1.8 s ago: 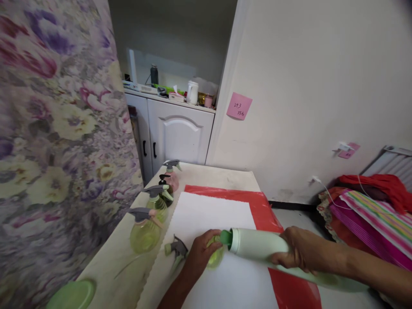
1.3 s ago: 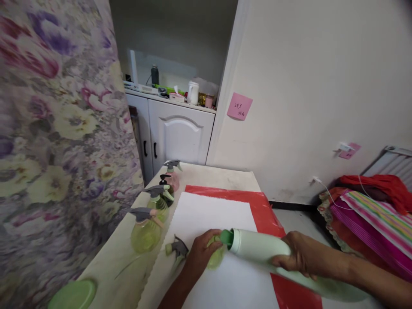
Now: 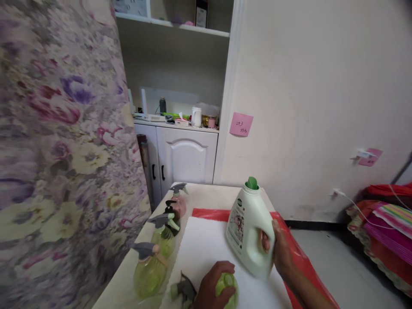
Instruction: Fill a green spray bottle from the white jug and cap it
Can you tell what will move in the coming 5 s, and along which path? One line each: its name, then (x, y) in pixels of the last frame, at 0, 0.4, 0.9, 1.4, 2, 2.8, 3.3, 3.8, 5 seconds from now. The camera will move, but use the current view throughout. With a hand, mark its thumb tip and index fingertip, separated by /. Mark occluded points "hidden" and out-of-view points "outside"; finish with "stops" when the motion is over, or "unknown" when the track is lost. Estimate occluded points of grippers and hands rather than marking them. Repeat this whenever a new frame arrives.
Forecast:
white detergent jug with green spout: (250, 230) (241, 231) stops
translucent green spray bottle body: (226, 292) (226, 289) (225, 294) (226, 298) outside outside outside outside outside
grey and green trigger spray head: (185, 289) (185, 289) (185, 289) (190, 295) (187, 295) (189, 294) (208, 284) (246, 299) outside
left hand: (230, 293)/(235, 276) (228, 297)/(234, 276) (217, 265)/(223, 263) (182, 289)/(190, 288) (182, 306)/(184, 297) (173, 301)/(181, 286) (194, 296)/(195, 280) (258, 299)/(242, 277) outside/(245, 296)
right hand: (276, 223)/(268, 247) (262, 227)/(256, 250) (259, 289)/(260, 269) outside/(231, 270) outside/(243, 291) outside/(242, 289) outside/(243, 290) outside/(243, 291) outside/(241, 295)

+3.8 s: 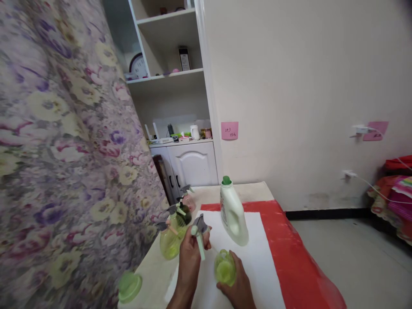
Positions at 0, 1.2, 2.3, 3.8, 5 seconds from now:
translucent green spray bottle body: (225, 269) (224, 274) hidden outside hidden
grey and green trigger spray head: (200, 228) (211, 249) (190, 274) (188, 280) (195, 276)
left hand: (210, 232)/(207, 226) (219, 254)/(220, 245) (204, 284)/(202, 263) (204, 287)/(205, 273) (206, 289)/(215, 277)

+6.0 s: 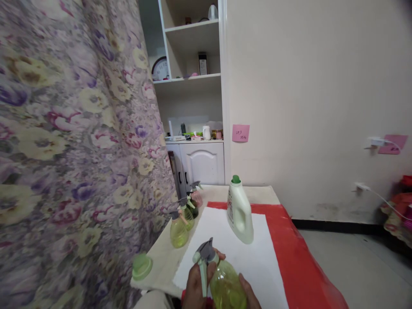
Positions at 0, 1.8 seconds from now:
translucent green spray bottle body: (227, 287) (236, 296)
grey and green trigger spray head: (205, 253) (219, 254)
left hand: (216, 260)/(220, 255) (229, 264)/(234, 265)
right hand: (237, 270)/(216, 282) (244, 274)/(225, 276)

